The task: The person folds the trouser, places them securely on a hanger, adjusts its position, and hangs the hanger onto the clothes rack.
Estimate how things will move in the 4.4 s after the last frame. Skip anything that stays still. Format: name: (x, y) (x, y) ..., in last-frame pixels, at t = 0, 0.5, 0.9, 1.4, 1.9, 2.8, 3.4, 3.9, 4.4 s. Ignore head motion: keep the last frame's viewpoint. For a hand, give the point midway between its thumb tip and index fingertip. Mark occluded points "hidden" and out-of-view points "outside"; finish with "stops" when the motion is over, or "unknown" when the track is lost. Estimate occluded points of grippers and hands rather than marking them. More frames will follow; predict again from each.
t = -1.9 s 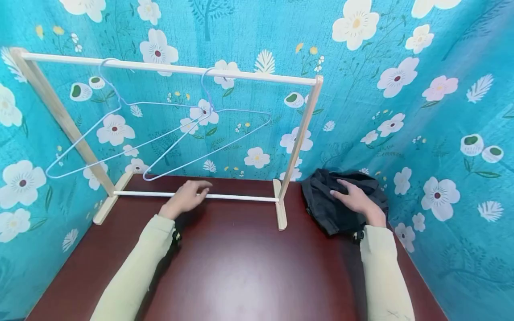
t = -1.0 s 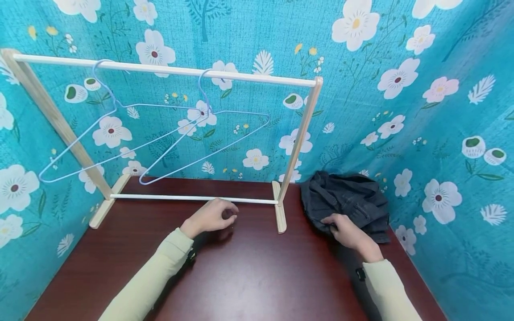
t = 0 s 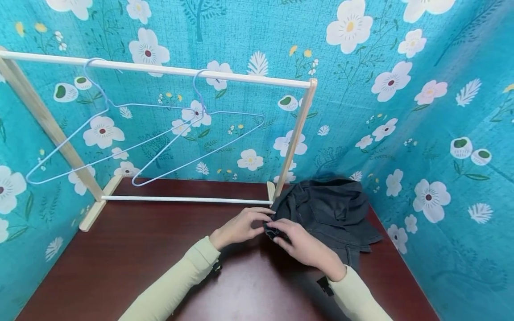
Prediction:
black trousers: (325, 217) (320, 217) (316, 219) (317, 221) (313, 218) (305, 224) (301, 213) (311, 213) (311, 212)
left hand: (275, 226) (266, 223) (255, 221) (258, 226) (251, 226) (258, 202) (250, 207) (279, 213) (267, 198)
right hand: (275, 232) (303, 254) (315, 248) (318, 254) (307, 242) (281, 219) (290, 215) (283, 184) (281, 184)

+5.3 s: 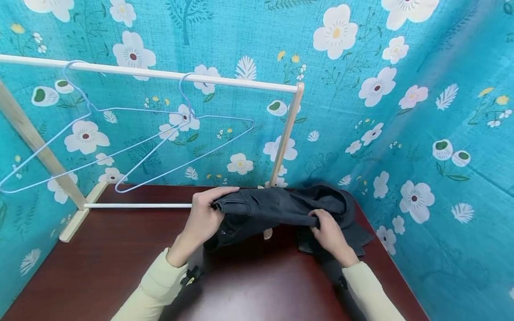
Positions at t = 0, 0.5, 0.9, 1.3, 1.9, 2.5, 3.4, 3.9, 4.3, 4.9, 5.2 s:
black trousers: (288, 211) (277, 210) (258, 213) (257, 220) (247, 208) (245, 216) (239, 218) (237, 219) (232, 207) (230, 221) (230, 219)
left hand: (238, 193) (215, 190) (183, 196) (178, 201) (164, 193) (154, 197) (131, 199) (120, 204) (105, 197) (104, 201) (104, 202)
right hand: (315, 220) (343, 186) (315, 194) (299, 212) (315, 178) (297, 212) (313, 222) (309, 214) (321, 179) (304, 223) (308, 202)

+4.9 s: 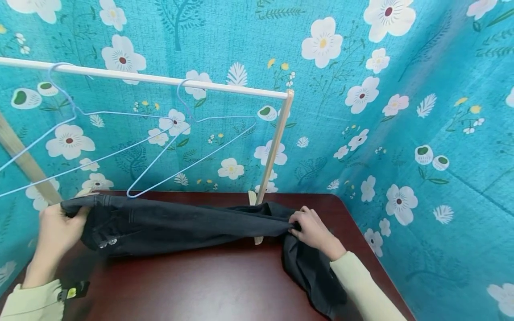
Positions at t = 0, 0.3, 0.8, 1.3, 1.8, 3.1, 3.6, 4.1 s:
black trousers: (221, 226) (220, 224) (218, 212) (220, 217) (217, 216) (216, 221) (218, 228) (216, 228)
left hand: (89, 207) (88, 208) (81, 201) (83, 203) (75, 202) (80, 197) (88, 207) (82, 208)
right hand: (294, 227) (298, 205) (316, 183) (313, 195) (319, 175) (310, 198) (297, 242) (317, 215)

